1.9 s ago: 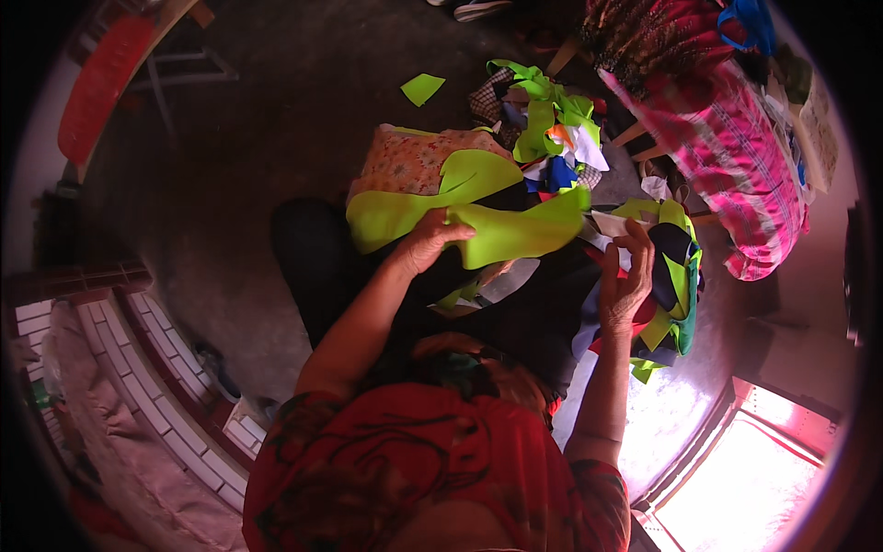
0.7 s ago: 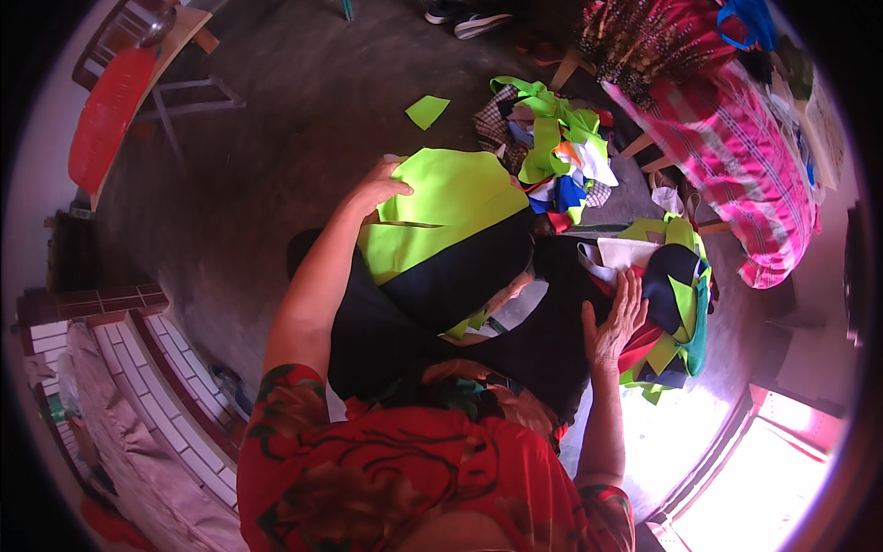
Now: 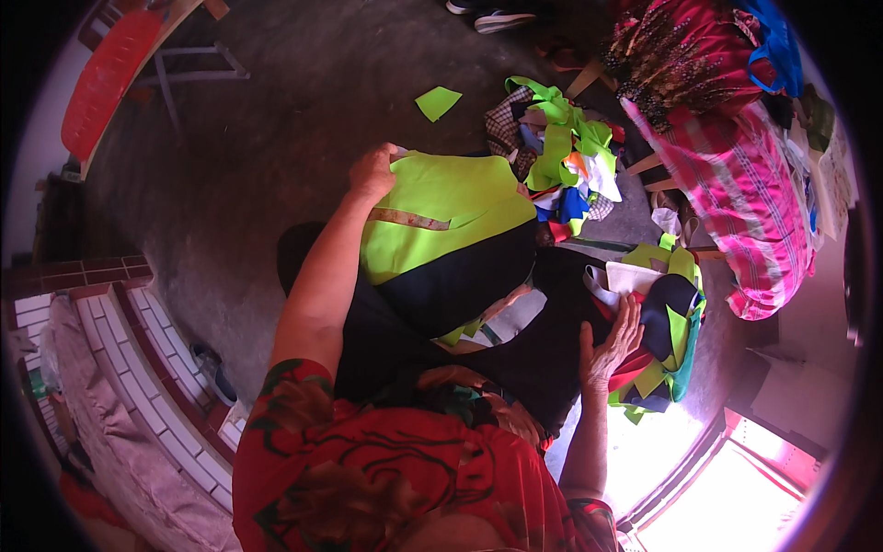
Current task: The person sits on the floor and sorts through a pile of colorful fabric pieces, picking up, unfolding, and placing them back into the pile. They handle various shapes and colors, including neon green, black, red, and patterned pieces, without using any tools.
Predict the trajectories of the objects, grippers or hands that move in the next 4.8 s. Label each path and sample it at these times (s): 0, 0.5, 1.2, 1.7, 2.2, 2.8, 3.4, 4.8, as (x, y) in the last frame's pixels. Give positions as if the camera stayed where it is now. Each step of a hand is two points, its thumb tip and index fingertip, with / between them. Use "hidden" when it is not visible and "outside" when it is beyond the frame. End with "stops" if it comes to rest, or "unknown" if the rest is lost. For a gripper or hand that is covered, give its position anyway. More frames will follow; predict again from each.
dark green fabric piece: (686, 355) (686, 355) (686, 355) (688, 338) (688, 322) (677, 345) (491, 293) (507, 217)
left hand: (383, 171)/(395, 153) (462, 226)/(463, 190) (453, 223)/(459, 186) (446, 246)/(456, 213) (445, 250)/(456, 213) (469, 256)/(475, 230) (479, 304)/(482, 292) (472, 235)/(469, 212)
right hand: (585, 323)/(628, 297) (583, 322)/(626, 296) (578, 322)/(621, 296) (683, 347)/(706, 340) (683, 347)/(688, 344) (709, 366)/(705, 335) (518, 305)/(517, 284) (506, 308)/(508, 293)

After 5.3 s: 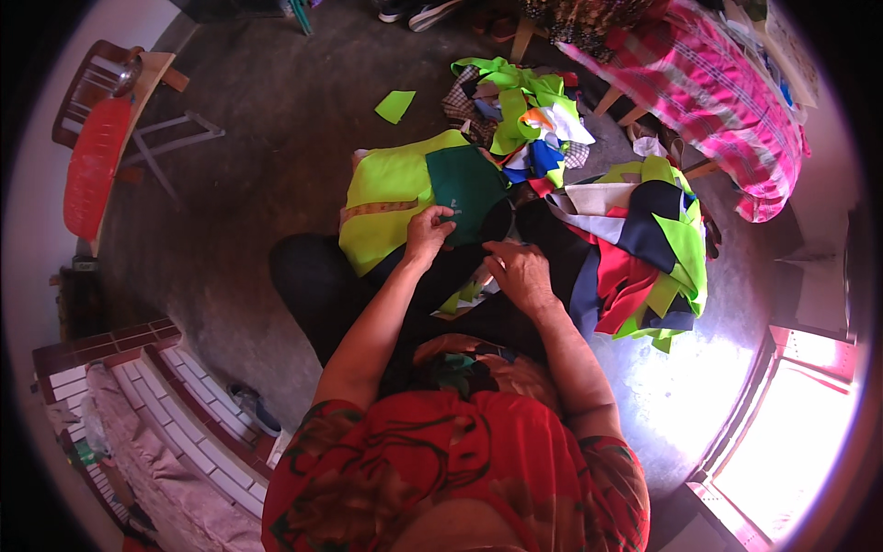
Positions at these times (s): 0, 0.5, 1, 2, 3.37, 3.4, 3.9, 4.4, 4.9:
pointed neon green fabric piece: (684, 244) (684, 244) (684, 244) (693, 231) (379, 184) (367, 183) (366, 198) (365, 201) (365, 193)
left hand: (453, 224)/(453, 215) (450, 227)/(447, 220) (451, 229)/(450, 233) (475, 242)/(479, 239) (361, 190)/(363, 186) (344, 184)/(345, 179) (369, 214)/(362, 202) (385, 224)/(363, 216) (388, 228)/(381, 217)
right hand: (490, 261)/(489, 247) (484, 261)/(484, 245) (654, 232)/(670, 210) (709, 250)/(713, 244) (489, 270)/(486, 263) (488, 271)/(485, 265) (487, 276)/(483, 270) (483, 278)/(480, 272) (501, 283)/(500, 273)

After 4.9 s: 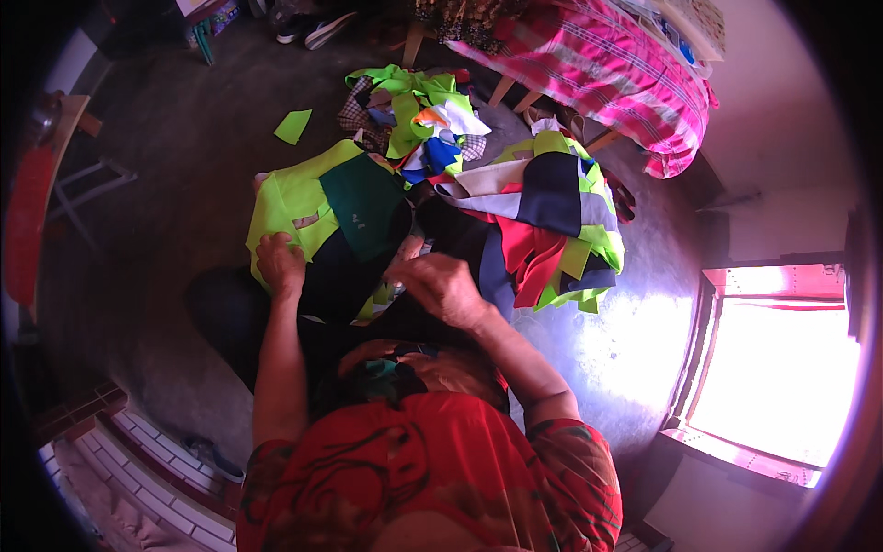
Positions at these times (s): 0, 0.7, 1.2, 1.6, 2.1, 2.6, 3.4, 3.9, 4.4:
navy fabric piece: (550, 192) (549, 176) (585, 194) (562, 226) (541, 231) (543, 238) hidden hidden hidden
long gray fabric strip: (488, 204) (488, 204) (488, 204) (488, 204) (488, 204) (518, 202) (467, 211) stops
red fabric piece: hidden hidden (534, 184) (534, 184) (534, 184) (534, 184) (534, 184) (526, 204) (519, 238)
right hand: (406, 279)/(403, 269) (531, 194)/(543, 195) (575, 209)/(570, 210) (544, 247)/(541, 248) (566, 211)/(572, 206) (567, 199)/(582, 204) (559, 209)/(571, 203) (562, 199)/(567, 197) (554, 249)/(557, 245)

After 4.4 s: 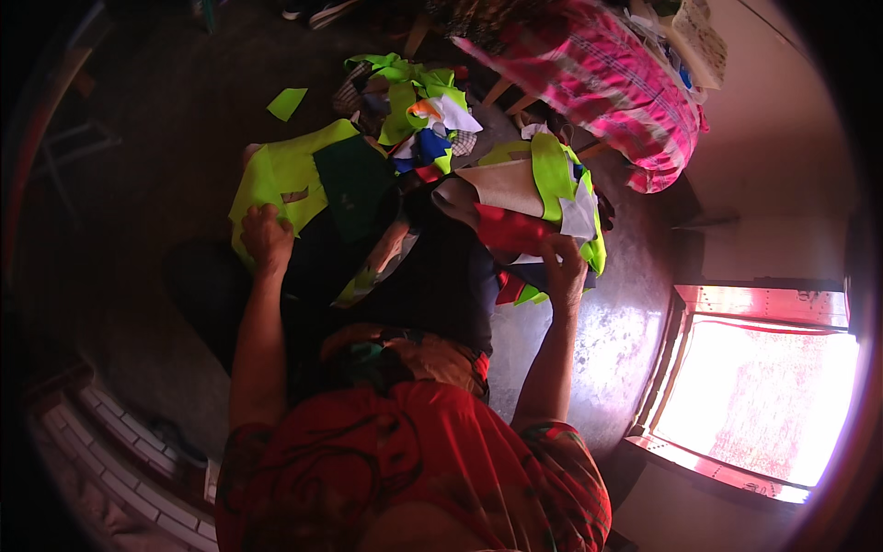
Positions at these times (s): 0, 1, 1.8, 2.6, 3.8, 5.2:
light gray fabric piece: (578, 214) (603, 205) (395, 208) (340, 228) (279, 126) (289, 187)
beige fabric piece: (505, 185) (614, 174) (445, 195) (367, 257) (378, 243) (347, 233)
left hand: (282, 222)/(273, 214) (283, 223)/(273, 213) (330, 215)/(340, 207) (335, 225)/(334, 220) (268, 163)/(264, 154) (318, 248)/(316, 214)
right hand: (541, 246)/(544, 243) (623, 218)/(617, 203) (478, 199)/(440, 178) (368, 241)/(383, 203) (410, 215)/(393, 210) (389, 226)/(392, 208)

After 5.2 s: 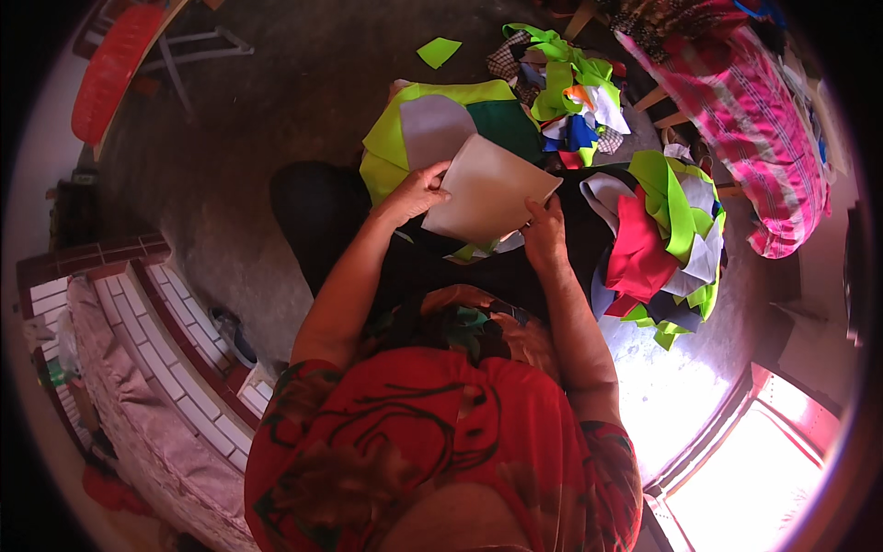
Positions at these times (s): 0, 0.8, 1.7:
right hand: (529, 199)/(535, 182) (483, 225)/(501, 190) (500, 223)/(501, 199)

